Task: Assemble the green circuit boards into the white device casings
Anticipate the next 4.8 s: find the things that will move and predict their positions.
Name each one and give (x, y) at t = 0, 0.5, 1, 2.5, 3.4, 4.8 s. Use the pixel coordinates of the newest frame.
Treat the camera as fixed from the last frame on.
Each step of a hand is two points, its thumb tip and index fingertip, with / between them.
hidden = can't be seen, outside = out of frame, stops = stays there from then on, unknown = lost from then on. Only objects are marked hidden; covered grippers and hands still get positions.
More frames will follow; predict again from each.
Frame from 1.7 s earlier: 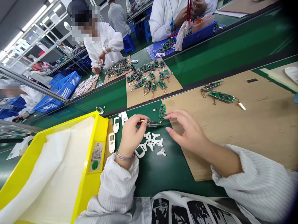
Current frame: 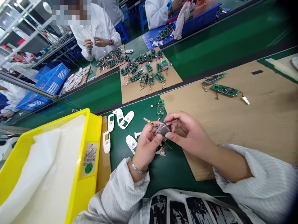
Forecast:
green circuit board with display: (163, 131) (164, 132) (166, 134) (138, 122) (148, 133) (154, 134)
small white plastic nozzle: hidden hidden hidden hidden (171, 119) (167, 128)
left hand: (163, 134)/(162, 125) (169, 138)/(158, 122) (171, 137)/(163, 130) (134, 121)/(130, 119) (157, 134)/(159, 123) (160, 137)/(161, 124)
right hand: (165, 131)/(165, 123) (166, 132)/(163, 127) (172, 128)/(170, 133) (158, 142)/(163, 136) (171, 119)/(167, 115) (167, 127)/(166, 126)

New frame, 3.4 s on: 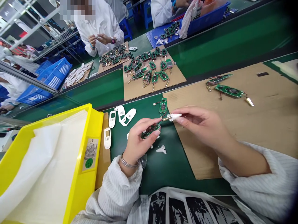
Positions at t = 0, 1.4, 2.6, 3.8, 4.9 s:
green circuit board with display: (151, 130) (157, 131) (160, 135) (160, 128) (158, 132)
white casing shell with window: (129, 117) (129, 117) (129, 117) (131, 113) (152, 131)
small white plastic nozzle: (175, 116) (171, 125) (171, 130) (174, 124) (171, 127)
left hand: (160, 131)/(162, 121) (162, 135)/(165, 121) (167, 136)/(167, 128) (130, 117)/(131, 113) (151, 123)/(161, 125)
right hand: (175, 117)/(170, 113) (170, 125)/(169, 123) (170, 128)/(168, 129) (171, 126)/(165, 121) (171, 130)/(161, 124)

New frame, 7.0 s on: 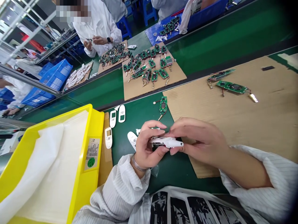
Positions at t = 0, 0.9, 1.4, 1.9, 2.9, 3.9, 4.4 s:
green circuit board with display: (160, 144) (158, 139) (154, 132) (159, 130) (160, 132) (154, 124) (154, 125)
white casing shell with window: (161, 141) (161, 135) (156, 132) (160, 132) (161, 133) (154, 125) (154, 131)
small white plastic nozzle: (175, 143) (168, 134) (143, 121) (146, 121) (146, 123) (140, 118) (149, 116)
left hand: (169, 151)/(166, 135) (170, 145)/(169, 133) (144, 121)/(143, 121) (150, 121)/(146, 123) (151, 124)/(147, 123) (150, 119)/(141, 118) (150, 119)/(154, 112)
right hand: (168, 147)/(167, 140) (166, 136)/(168, 142) (153, 141)/(154, 136) (157, 136)/(164, 141) (163, 134)/(166, 142) (155, 156)/(151, 144) (169, 123)/(171, 122)

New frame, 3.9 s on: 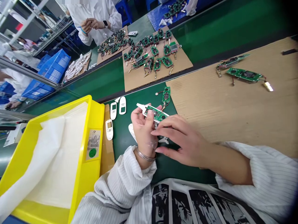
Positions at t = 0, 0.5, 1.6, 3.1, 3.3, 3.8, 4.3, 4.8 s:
green circuit board with display: (157, 114) (156, 115) (166, 121) (165, 123) (160, 121) (162, 120) (164, 120) (166, 119)
white casing shell with window: (156, 116) (156, 122) (164, 127) (164, 128) (160, 126) (165, 129) (158, 124) (165, 124)
small white plastic nozzle: (142, 108) (151, 106) (167, 110) (165, 108) (157, 106) (163, 116) (150, 108) (159, 107)
clear protective film: hidden (173, 110) hidden hidden hidden hidden (171, 119) (170, 123)
left hand: (152, 109)/(143, 108) (152, 109)/(157, 102) (160, 111)/(174, 115) (158, 112)/(174, 114) (151, 113)/(165, 107) (159, 125)/(167, 110) (146, 114)/(151, 104) (154, 113)/(166, 105)
right hand: (157, 147)/(154, 135) (174, 112)/(175, 111) (173, 118)/(174, 123) (169, 129)/(168, 102) (169, 122)/(172, 113) (168, 124)/(174, 124) (174, 113)/(179, 117) (168, 119)/(172, 122)

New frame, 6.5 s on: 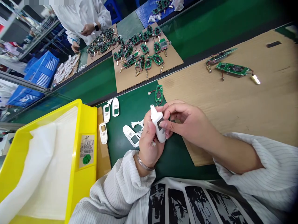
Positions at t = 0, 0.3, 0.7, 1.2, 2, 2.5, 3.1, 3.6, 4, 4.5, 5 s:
green circuit board with display: (160, 124) (150, 117) (160, 123) (162, 124) (160, 125) (161, 124) (168, 128) (158, 123) (161, 124) (163, 125) (99, 78)
white casing shell with window: (159, 128) (152, 122) (159, 127) (161, 128) (160, 130) (161, 130) (167, 133) (158, 129) (161, 130) (163, 130) (99, 78)
small white plastic nozzle: (154, 111) (142, 108) (153, 109) (155, 110) (154, 110) (155, 110) (165, 113) (155, 110) (157, 111) (162, 108) (96, 71)
clear protective film: (168, 120) (169, 119) (164, 127) hidden hidden hidden hidden hidden hidden hidden hidden
left hand: (151, 119)/(161, 110) (141, 115)/(149, 105) (149, 118)/(161, 109) (151, 119)/(163, 110) (150, 115)/(164, 115) (153, 115)/(166, 116) (153, 116)/(173, 116) (140, 113)/(164, 118) (146, 114)/(167, 120) (148, 116)/(170, 114) (105, 86)/(102, 79)
right hand: (157, 123)/(166, 122) (165, 115)/(173, 119) (159, 122)/(166, 125) (159, 121)/(167, 123) (159, 121)/(156, 113) (158, 133)/(157, 114) (157, 124)/(165, 116) (162, 129)/(157, 115) (160, 133)/(158, 114) (158, 126)/(162, 117) (168, 107)/(167, 107)

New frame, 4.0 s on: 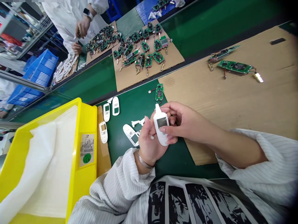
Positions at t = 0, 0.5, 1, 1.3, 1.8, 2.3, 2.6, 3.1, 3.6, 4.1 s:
green circuit board with display: (162, 123) (164, 123) (98, 76) (95, 79) (80, 88) stops
green circuit board with display: (159, 93) (159, 93) (159, 93) (159, 93) (161, 99) (160, 114) (157, 114) (158, 121) (158, 130) (157, 122)
white casing shell with window: (162, 129) (164, 129) (98, 76) (95, 79) (80, 89) stops
small white plastic nozzle: (158, 110) (163, 107) (95, 70) (92, 71) (74, 78) (74, 78) (74, 78) (74, 78) (74, 78) hidden
left hand: (147, 112)/(168, 119) (149, 115)/(171, 113) (105, 84)/(102, 78) (113, 81)/(110, 77) (158, 101)/(155, 109) (154, 116)/(155, 106) (151, 115)/(156, 105) (151, 118)/(159, 108) (153, 120)/(167, 119) (152, 114)/(158, 113)
right hand: (160, 132)/(159, 113) (158, 125)/(163, 115) (169, 106)/(167, 106) (169, 105)/(166, 106) (172, 108)/(164, 95) (161, 119)/(159, 108) (165, 115)/(164, 111) (165, 118)/(163, 114) (167, 121)/(157, 122) (164, 126)/(160, 123)

